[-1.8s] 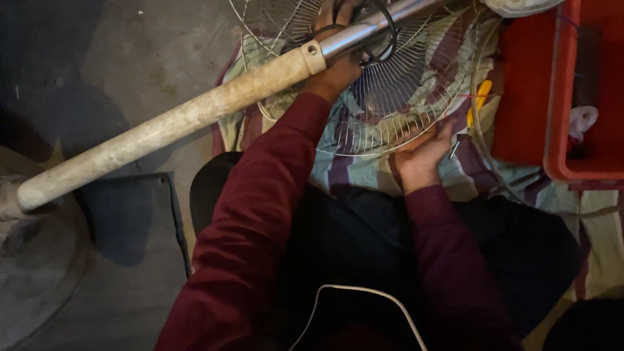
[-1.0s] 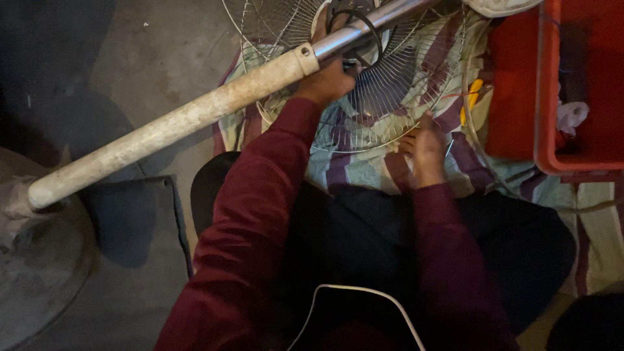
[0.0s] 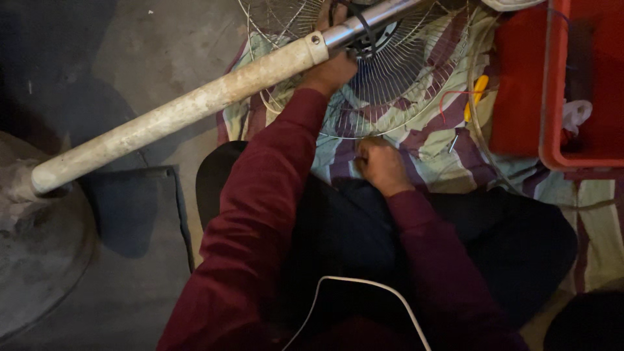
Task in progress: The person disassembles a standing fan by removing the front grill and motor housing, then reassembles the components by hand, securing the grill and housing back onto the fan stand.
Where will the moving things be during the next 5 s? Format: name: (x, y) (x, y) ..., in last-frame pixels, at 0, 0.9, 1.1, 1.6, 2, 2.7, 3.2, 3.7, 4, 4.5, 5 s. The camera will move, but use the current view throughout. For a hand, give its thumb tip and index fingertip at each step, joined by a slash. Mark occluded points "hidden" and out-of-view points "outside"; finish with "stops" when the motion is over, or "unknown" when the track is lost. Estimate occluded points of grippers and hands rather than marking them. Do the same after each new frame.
wire fan grill with motor: (358, 18) (355, 22) (356, 18) (359, 12) (360, 7) outside outside (368, 6) stops
left hand: (353, 48)/(344, 20) (359, 146)/(387, 103) (370, 138)/(402, 101) (370, 139)/(404, 106) (383, 140)/(407, 102) (391, 123)/(413, 86) (395, 125)/(422, 89) (395, 142)/(422, 108) (385, 107)/(395, 70) (380, 73)/(356, 33) (363, 63)/(362, 21)
right hand: (358, 160)/(362, 152) (376, 142)/(382, 138) (381, 139)/(384, 142) (387, 134)/(387, 143) (387, 128)/(384, 123) (411, 96)/(402, 84) (380, 107)/(371, 85) (394, 85)/(381, 73) (387, 75)/(375, 67) (401, 57)/(389, 52) (387, 64)/(382, 58)

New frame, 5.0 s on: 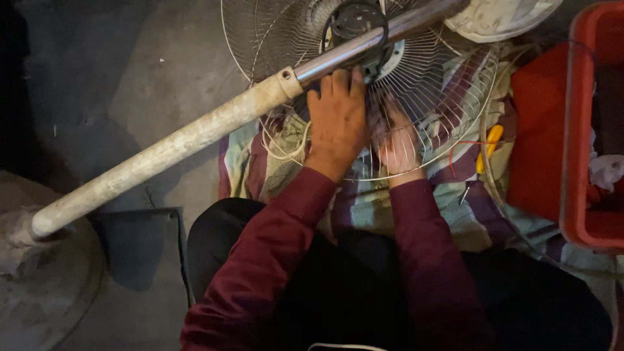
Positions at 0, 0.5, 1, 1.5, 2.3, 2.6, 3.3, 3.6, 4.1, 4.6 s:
fan stand with cream and chrome pole: (194, 138) (193, 161) (186, 134) (175, 110) (183, 88) stops
wire fan grill with motor: (363, 45) (368, 30) (364, 32) (368, 35) (368, 35) (367, 35) (367, 37) (368, 41) stops
left hand: (359, 106)/(356, 65) (348, 74)/(356, 70) (358, 89)/(342, 41) (314, 45)/(289, 29) (381, 47)/outside (386, 50)/(362, 0) (389, 45)/outside (388, 51)/(360, 4) (386, 53)/(361, 7) (381, 60)/(361, 10)
right hand: (389, 99)/(383, 93) (389, 102)/(384, 91) (384, 103)/(376, 93) (385, 107)/(380, 102) (380, 108)/(376, 99) (383, 103)/(377, 99) (382, 95)/(375, 93) (383, 96)/(373, 100) (379, 103)/(372, 94) (379, 102)/(371, 95)

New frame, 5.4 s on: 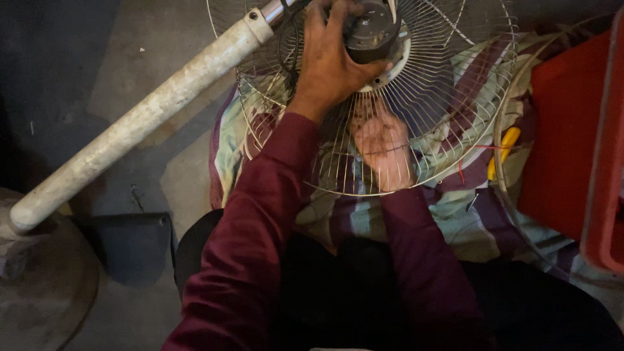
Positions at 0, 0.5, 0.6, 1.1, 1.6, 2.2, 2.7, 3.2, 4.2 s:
left hand: (386, 63)/(357, 5) (381, 78)/(363, 12) (379, 79)/(364, 11) (376, 82)/(361, 9) (382, 79)/(362, 10) (380, 69)/(354, 0) (383, 65)/(356, 1) (380, 67)/(354, 5) (364, 69)/(379, 24)
right hand: (384, 111)/(374, 104) (385, 110)/(374, 99) (386, 102)/(377, 94) (385, 112)/(375, 94) (383, 99)/(374, 95) (387, 105)/(384, 93) (388, 99)/(385, 95) (395, 100)/(389, 96) (401, 101)/(394, 92)

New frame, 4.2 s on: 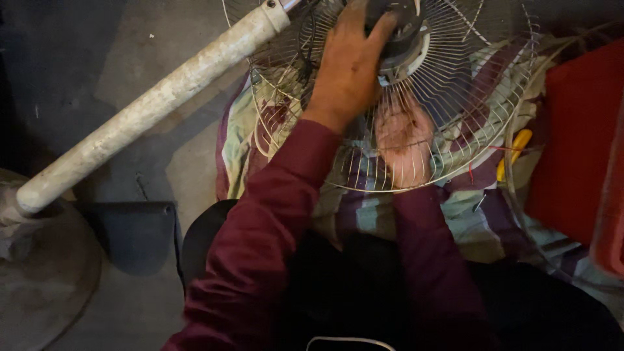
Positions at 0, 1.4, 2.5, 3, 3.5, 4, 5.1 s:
wire fan grill with motor: (390, 37) (365, 57) (377, 59) (379, 59) (380, 57) (379, 58) (378, 51)
left hand: (374, 61)/(393, 15) (378, 68)/(387, 51) (380, 80)/(395, 70) (385, 73)/(396, 64) (387, 76)/(398, 68) (386, 72)/(399, 61) (382, 74)/(396, 65)
right hand: (410, 95)/(403, 87) (402, 165)/(390, 152) (402, 204)/(415, 191) (391, 181)/(402, 175) (384, 186)/(408, 196) (382, 186)/(404, 186) (392, 194)/(402, 188)

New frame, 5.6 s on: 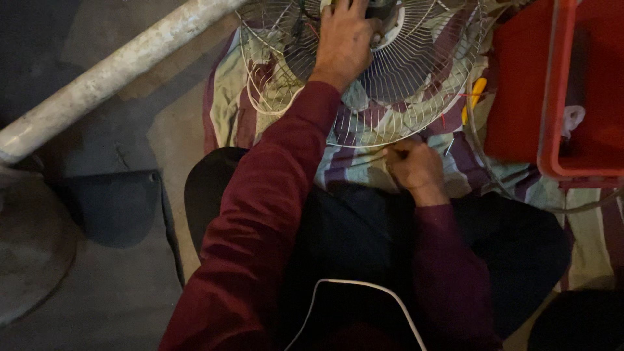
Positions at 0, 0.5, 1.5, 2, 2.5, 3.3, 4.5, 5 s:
wire fan grill with motor: (364, 14) (364, 12) (359, 2) outside outside (362, 7) stops
small metal nut: hidden (402, 67) (378, 38) (379, 38) (377, 39) hidden hidden hidden
left hand: (366, 41)/(379, 26) (368, 43)/(380, 28) (384, 35)/(376, 33) (375, 39)/(372, 36) (371, 47)/(377, 34) (365, 41)/(373, 39) (365, 28)/(366, 24) (363, 27)/(364, 26)
right hand: (384, 152)/(392, 149) (404, 71)/(407, 60) (384, 37)/(391, 31) (383, 36)/(386, 28) (379, 36)/(387, 28) (444, 121)/(432, 122) (347, 119)/(343, 109) (351, 109)/(355, 95)

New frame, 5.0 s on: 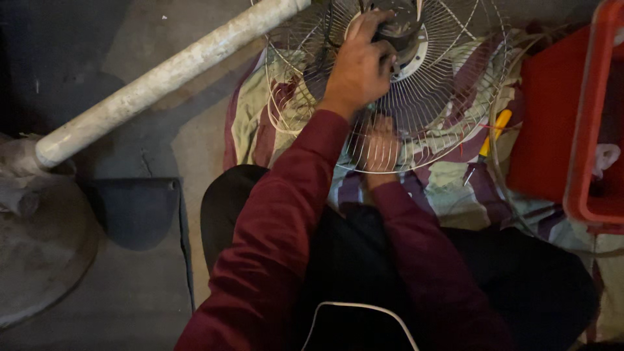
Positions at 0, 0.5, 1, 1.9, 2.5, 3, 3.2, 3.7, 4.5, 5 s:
wire fan grill with motor: (389, 39) (388, 35) (394, 32) (390, 24) (391, 27) (392, 29) (393, 29) (392, 32) (392, 39) (392, 39)
left hand: (388, 59)/(390, 58) (388, 58)/(388, 56) (377, 51)/(376, 43) (390, 54)/(390, 50) (390, 55)/(390, 47) (391, 61)/(392, 55) (390, 63)/(390, 57) (384, 73)/(391, 62) (433, 7)/outside (427, 8)/outside
right hand: (370, 132)/(375, 118) (367, 134)/(372, 127) (381, 122)/(384, 107) (397, 118)/(397, 101) (398, 120)/(403, 98) (400, 107)/(398, 92) (407, 98)/(402, 86) (404, 99)/(405, 88) (405, 105)/(400, 98) (405, 106)/(400, 97)

